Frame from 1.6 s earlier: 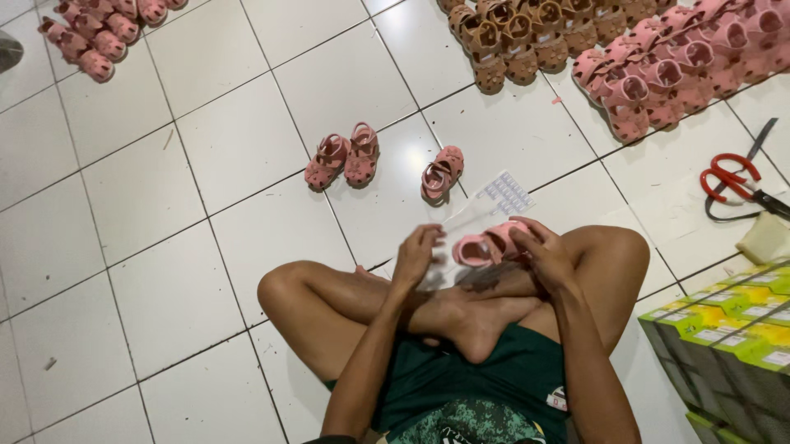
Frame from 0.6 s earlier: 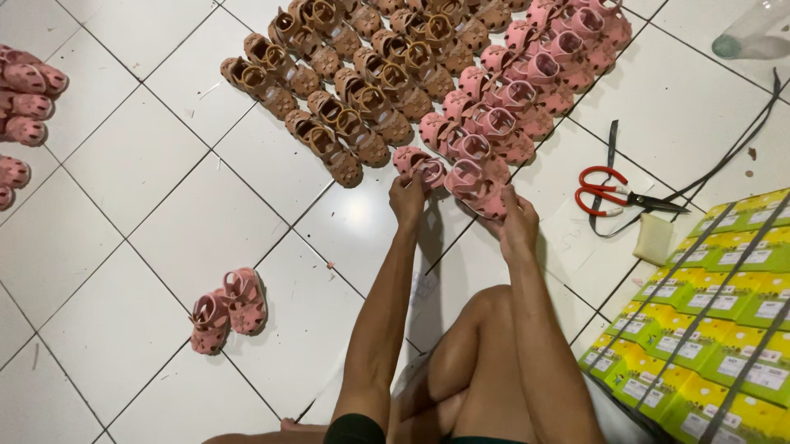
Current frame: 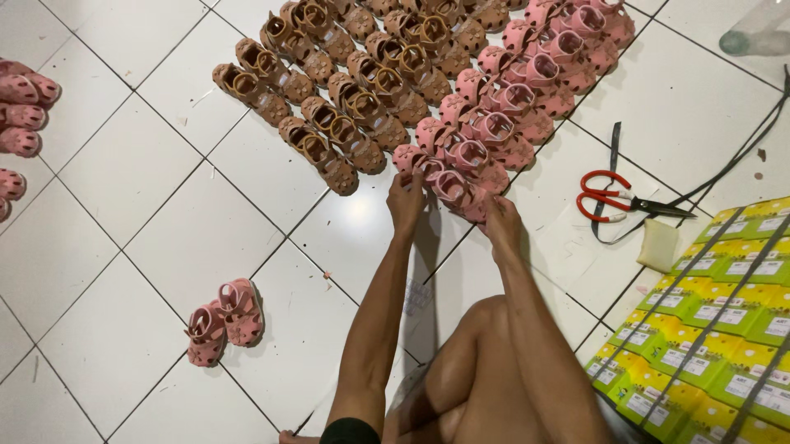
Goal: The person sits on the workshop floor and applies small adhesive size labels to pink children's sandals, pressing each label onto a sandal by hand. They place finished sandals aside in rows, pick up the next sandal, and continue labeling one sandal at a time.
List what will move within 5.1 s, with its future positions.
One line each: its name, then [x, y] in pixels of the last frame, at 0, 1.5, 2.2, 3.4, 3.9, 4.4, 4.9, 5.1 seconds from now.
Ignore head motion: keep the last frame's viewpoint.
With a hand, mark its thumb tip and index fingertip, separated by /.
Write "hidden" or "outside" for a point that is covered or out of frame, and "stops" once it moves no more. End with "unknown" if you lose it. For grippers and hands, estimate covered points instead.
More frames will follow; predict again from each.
pink children's sandal: [462, 196] [444, 187] stops
pink children's sandal: [416, 164] [400, 160] stops
pink children's sandal: [206, 335] [206, 335] [206, 335] [202, 327] [232, 310] [287, 301] [255, 294] [258, 299]
pink children's sandal: [242, 312] [242, 312] [242, 312] [242, 312] [256, 323] [258, 354] [285, 361] [293, 363]
left hand: [420, 163]/[415, 169] [281, 354]/[276, 346] [259, 331]/[223, 317] [219, 312]/[208, 305] [249, 308]/[245, 297] [307, 339]/[297, 316] [321, 326]/[307, 304] [324, 324]/[312, 303]
right hand: [487, 193]/[490, 196] [414, 266]/[430, 241] [384, 354]/[377, 321] [377, 352]/[370, 316] [373, 350]/[366, 316] [365, 350]/[360, 315] [362, 352]/[349, 319] [360, 351]/[347, 318]

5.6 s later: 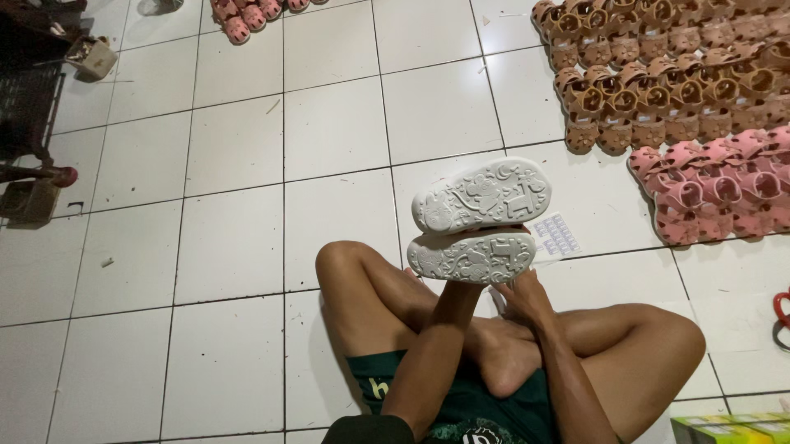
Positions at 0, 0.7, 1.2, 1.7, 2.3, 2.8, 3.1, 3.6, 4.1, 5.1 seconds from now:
pink children's sandal: [481, 195] [470, 186] [470, 182] [410, 196] stops
pink children's sandal: [470, 255] [465, 246] [460, 234] [423, 219] [414, 226] stops
clear sheet of size labels: [549, 241] [549, 241] [549, 241] [549, 241] [549, 241] [577, 234] [591, 229] [596, 230] [596, 230] [581, 234]
left hand: [503, 239]/[505, 224] [504, 233]/[507, 224] [475, 226]/[480, 220] [416, 206]/[417, 193] [525, 256]/[513, 228] [538, 247]/[534, 240] [541, 243]/[544, 237] [554, 239]/[544, 233] [556, 235]/[545, 232] [560, 241]/[541, 250]
right hand: [494, 281]/[496, 265] [494, 282]/[499, 256] [491, 280]/[502, 255] [489, 291]/[499, 266] [559, 269]/[570, 257] [551, 260]/[565, 247] [560, 255]/[569, 246] [564, 255]/[571, 251] [568, 254]/[573, 255] [559, 258]/[577, 254]

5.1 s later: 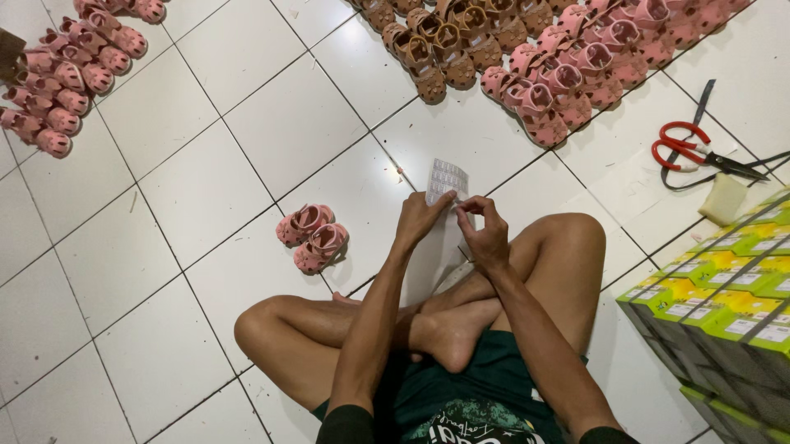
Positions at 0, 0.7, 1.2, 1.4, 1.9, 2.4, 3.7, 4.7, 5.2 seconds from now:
pink children's sandal: [321, 249] [321, 249] [325, 235] [348, 246] [386, 256] [389, 262] [388, 277] [379, 232] [384, 228]
clear sheet of size labels: [443, 197] [391, 215] stops
small adhesive size label: [458, 207] [445, 200] [432, 219] [428, 217] [393, 203] [418, 216] [433, 218] [415, 228] [416, 221]
left hand: [453, 195]/[445, 208] [354, 242]/[351, 234] [326, 233]/[313, 238] [345, 244]/[325, 222] [397, 268]/[375, 237] [398, 283]/[367, 290] [403, 285]/[356, 267] [377, 260]/[364, 220] [378, 253]/[379, 231]
right hand: [458, 211]/[469, 201] [453, 212]/[453, 201] [442, 221]/[442, 222] [440, 224]/[440, 216] [406, 256]/[418, 216] [420, 317]/[452, 246] [429, 281]/[443, 215] [408, 238]/[422, 224] [403, 236]/[420, 220]

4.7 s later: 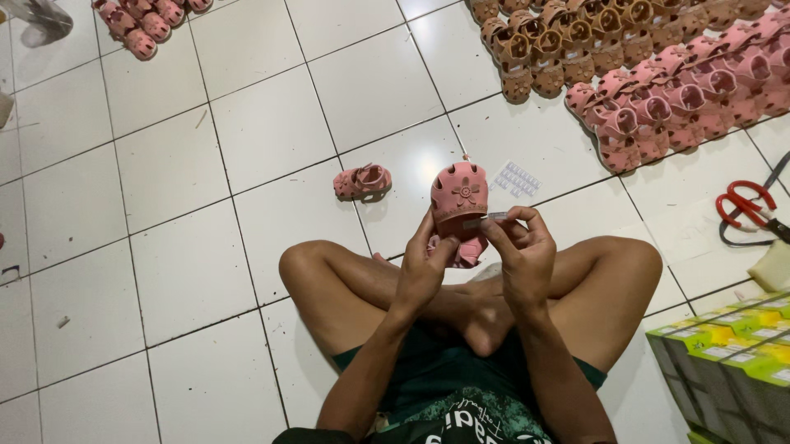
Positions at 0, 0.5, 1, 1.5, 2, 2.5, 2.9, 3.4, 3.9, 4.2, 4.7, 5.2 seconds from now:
left hand: [453, 238]/[448, 197] [454, 231]/[459, 211] [456, 229]/[459, 208] [456, 228]/[460, 208] [456, 227]/[458, 208] [457, 222]/[460, 212] [457, 222]/[460, 212] [456, 225]/[460, 213] [458, 219]/[460, 209] stops

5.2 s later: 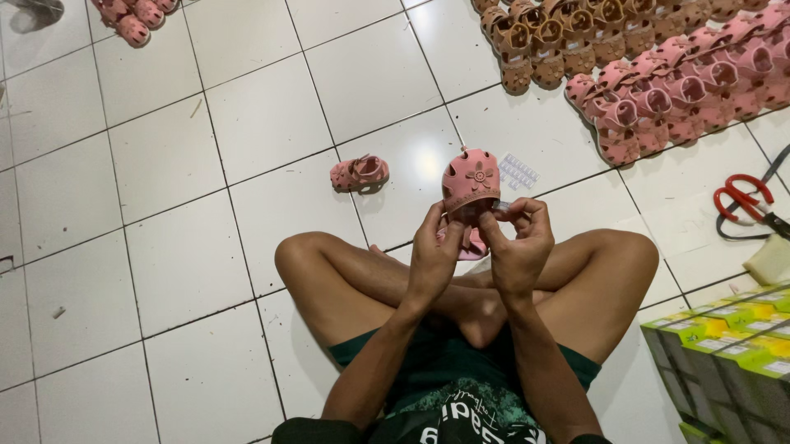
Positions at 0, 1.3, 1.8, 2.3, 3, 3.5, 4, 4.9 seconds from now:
left hand: [459, 216]/[461, 201] [462, 212]/[464, 202] [459, 212]/[463, 205] [457, 213]/[463, 206] [448, 213]/[461, 199] [434, 210]/[452, 193] [446, 225]/[450, 206] [451, 223]/[452, 200]

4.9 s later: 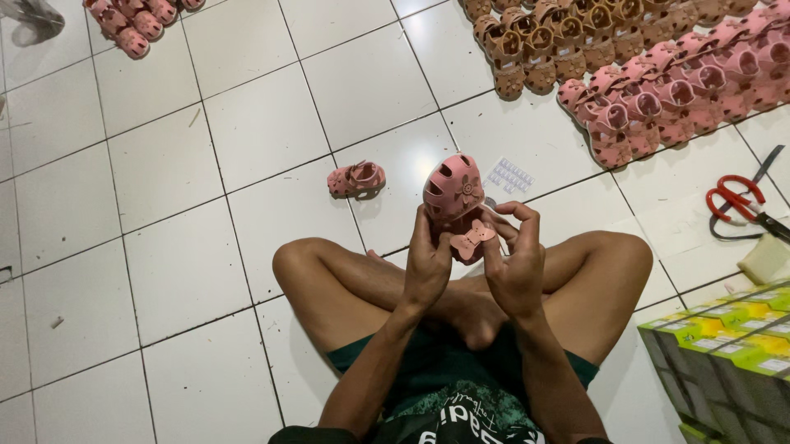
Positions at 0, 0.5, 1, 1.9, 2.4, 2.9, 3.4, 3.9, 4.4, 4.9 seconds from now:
left hand: [449, 230]/[449, 207] [450, 228]/[453, 209] [463, 235]/[457, 212] [446, 227]/[446, 200] [446, 228]/[443, 185] [445, 228]/[449, 187] [447, 229]/[452, 190] [448, 228]/[452, 193] stops
right hand: [486, 230]/[502, 209] [480, 227]/[496, 207] [470, 224]/[499, 202] [467, 222]/[492, 210] [479, 217]/[505, 201] [475, 216]/[501, 204] [474, 216]/[499, 205] stops

